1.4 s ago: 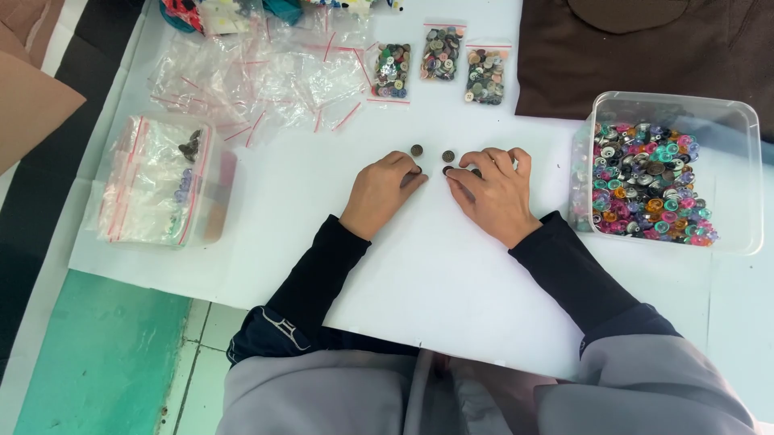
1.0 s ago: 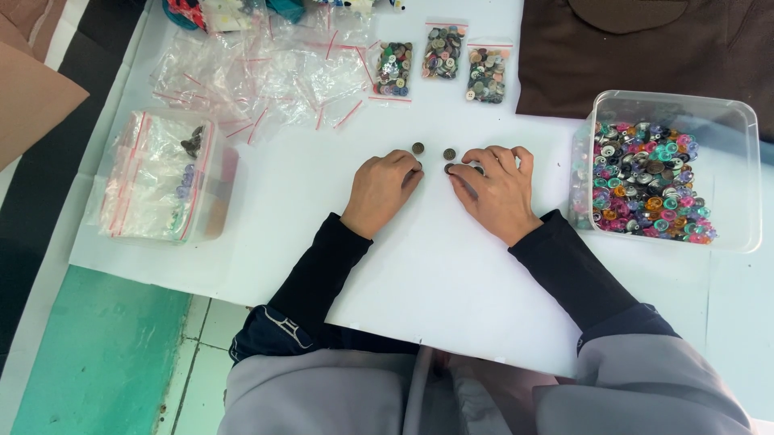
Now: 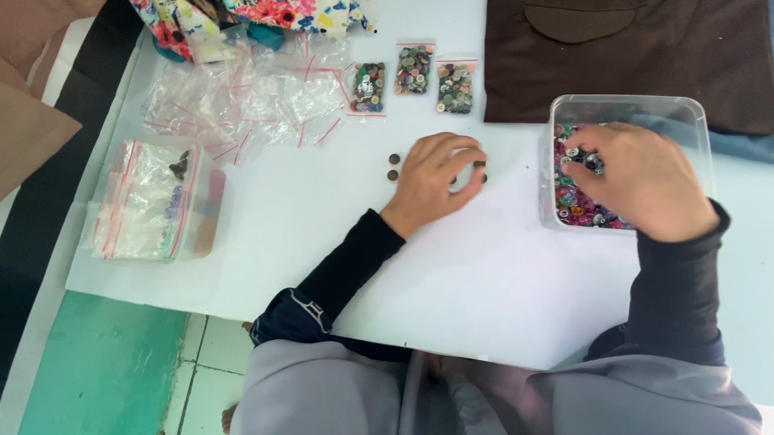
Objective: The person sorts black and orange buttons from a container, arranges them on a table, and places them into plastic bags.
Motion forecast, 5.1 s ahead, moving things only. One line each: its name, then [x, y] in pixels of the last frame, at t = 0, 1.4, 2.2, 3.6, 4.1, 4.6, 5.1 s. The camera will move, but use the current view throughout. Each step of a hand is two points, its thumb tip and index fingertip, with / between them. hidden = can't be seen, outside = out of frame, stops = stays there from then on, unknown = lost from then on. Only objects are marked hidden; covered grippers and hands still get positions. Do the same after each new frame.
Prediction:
dark round button: hidden hidden hidden hidden hidden [533, 132] [393, 163]
dark round button: hidden hidden hidden hidden hidden [545, 133] [394, 179]
left hand: [481, 167]/[482, 160] [591, 152]/[570, 152] [595, 151]/[604, 141] [585, 140]/[587, 137] [606, 122]/[608, 127] [455, 150]/[455, 138] [370, 179]/[364, 173]
right hand: [568, 163]/[570, 146] [616, 156]/[595, 146] [627, 153]/[602, 141] [555, 187]/[575, 179] [609, 137]/[605, 143] [532, 140]/[542, 132] [404, 185]/[402, 183]

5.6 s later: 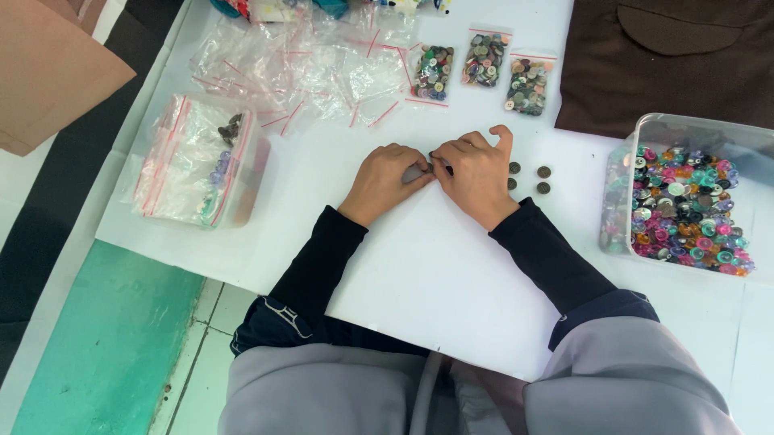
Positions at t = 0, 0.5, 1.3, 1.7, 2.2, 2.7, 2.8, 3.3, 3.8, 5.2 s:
small clear zip bag with red seal: hidden hidden [373, 116] [389, 134] [415, 172] [415, 181] [416, 182] [424, 180] [413, 189] [390, 153]
left hand: [429, 175]/[425, 168] [414, 165]/[411, 154] [389, 128]/[381, 122] [388, 131]/[392, 130] [422, 150]/[429, 145] [426, 163]/[421, 157] [428, 164]/[423, 158] [421, 157]/[443, 155] [415, 159]/[448, 181] [371, 106]/[407, 116]
right hand: [440, 157]/[438, 157] [436, 154]/[428, 149] [394, 129]/[393, 124] [406, 120]/[403, 108] [440, 149]/[435, 140] [437, 159]/[431, 141] [437, 161]/[435, 143] [446, 168]/[445, 164] [432, 187]/[421, 180] [431, 165]/[422, 162]

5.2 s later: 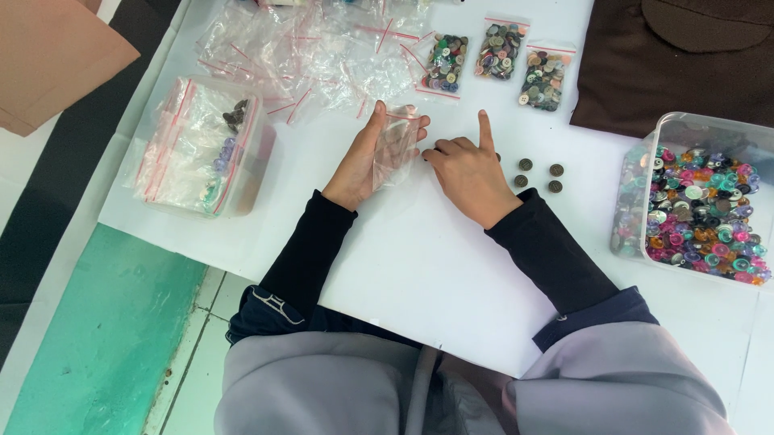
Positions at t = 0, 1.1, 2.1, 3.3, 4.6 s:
small clear zip bag with red seal: [395, 147] [421, 158] [427, 173] [472, 171] [475, 176]
dark round button: [497, 157] [497, 157] [497, 157] [533, 126] hidden
dark round button: [525, 164] [525, 164] [525, 164] [525, 164] [517, 144]
dark round button: [520, 181] [520, 181] [520, 181] [520, 181] [525, 140]
dark round button: [456, 166] [456, 166] [439, 149] hidden hidden
left hand: [378, 99]/[415, 109] [411, 122]/[440, 122] [424, 142]/[453, 143] [476, 133]/[499, 140] [481, 147]/[500, 150]
right hand: [438, 161]/[428, 157] [465, 149]/[454, 132] [452, 147]/[440, 140] [536, 133]/[530, 122] [516, 154]/[515, 139]

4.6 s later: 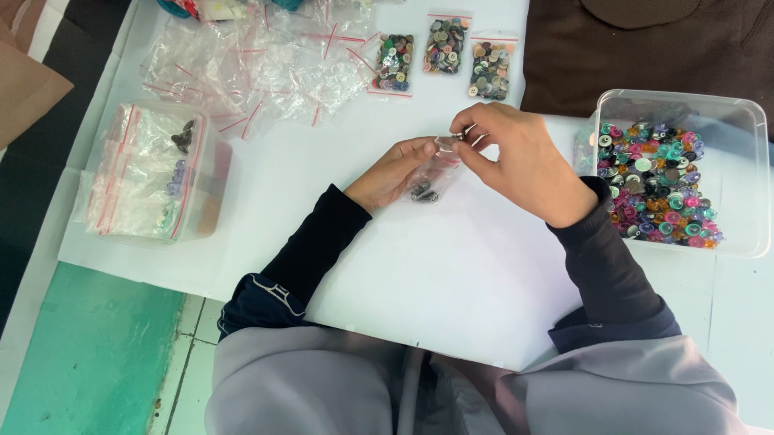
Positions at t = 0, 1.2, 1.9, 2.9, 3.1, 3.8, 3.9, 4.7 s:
small clear zip bag with red seal: [433, 170] [432, 166] [418, 143] [431, 123] [444, 118] stops
left hand: [433, 142]/[454, 143] [421, 126]/[449, 135] [389, 99]/[431, 109] [435, 133]/[434, 138] [434, 135]/[433, 128] [439, 141]/[439, 128] stops
right hand: [460, 146]/[457, 132] [486, 125]/[477, 109] [423, 158]/[439, 118] [439, 141]/[439, 140] [444, 136]/[444, 132] [448, 128]/[440, 124] [452, 124]/[442, 121] [445, 135]/[442, 123]

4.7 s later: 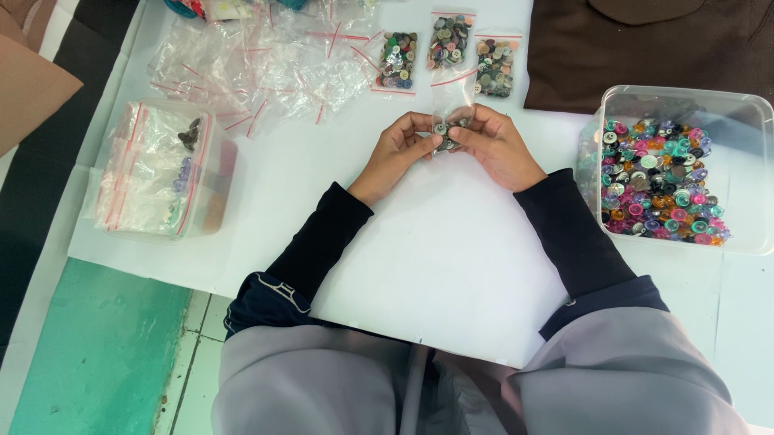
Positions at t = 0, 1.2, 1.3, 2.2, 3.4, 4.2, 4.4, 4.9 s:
small clear zip bag with red seal: [452, 112] [447, 119] [450, 119] [451, 119] [448, 133] [445, 150] stops
left hand: [440, 138]/[441, 122] [438, 137]/[441, 133] [441, 139]/[442, 133] [446, 149]/[443, 128] [441, 145]/[438, 140] [426, 126]/[430, 125] [424, 124]/[427, 128] [427, 126]/[428, 131]
right hand: [449, 132]/[446, 120] [452, 130]/[452, 128] [452, 130]/[452, 126] [453, 131]/[458, 115] [453, 130]/[451, 125] [460, 121]/[461, 119] stops

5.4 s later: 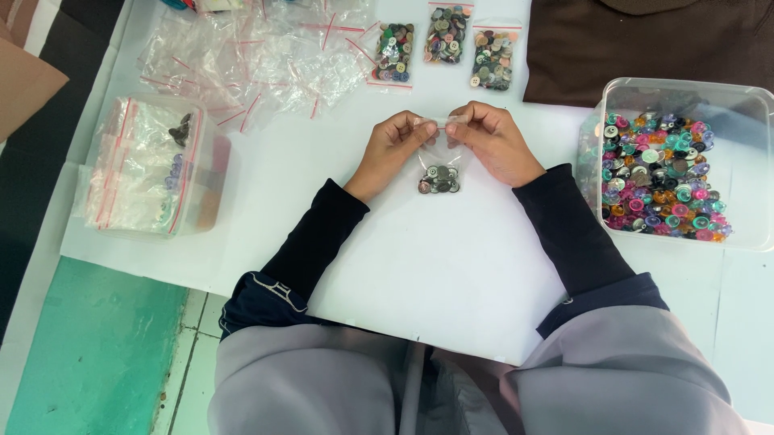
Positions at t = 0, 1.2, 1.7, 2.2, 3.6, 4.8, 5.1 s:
small clear zip bag with red seal: [440, 155] [443, 161] [443, 162] [440, 160] [435, 140] [435, 122] [426, 124]
left hand: [434, 125]/[430, 134] [436, 128]/[436, 134] [439, 134]/[442, 133] [435, 131]/[435, 137] [414, 107]/[420, 122] [435, 128]/[424, 137] [426, 139]/[415, 141]
right hand: [444, 127]/[455, 132] [444, 135]/[452, 138] [443, 139]/[450, 140] [443, 132]/[453, 139] [446, 124]/[452, 127] [435, 132]/[432, 129] [429, 136]/[423, 129]

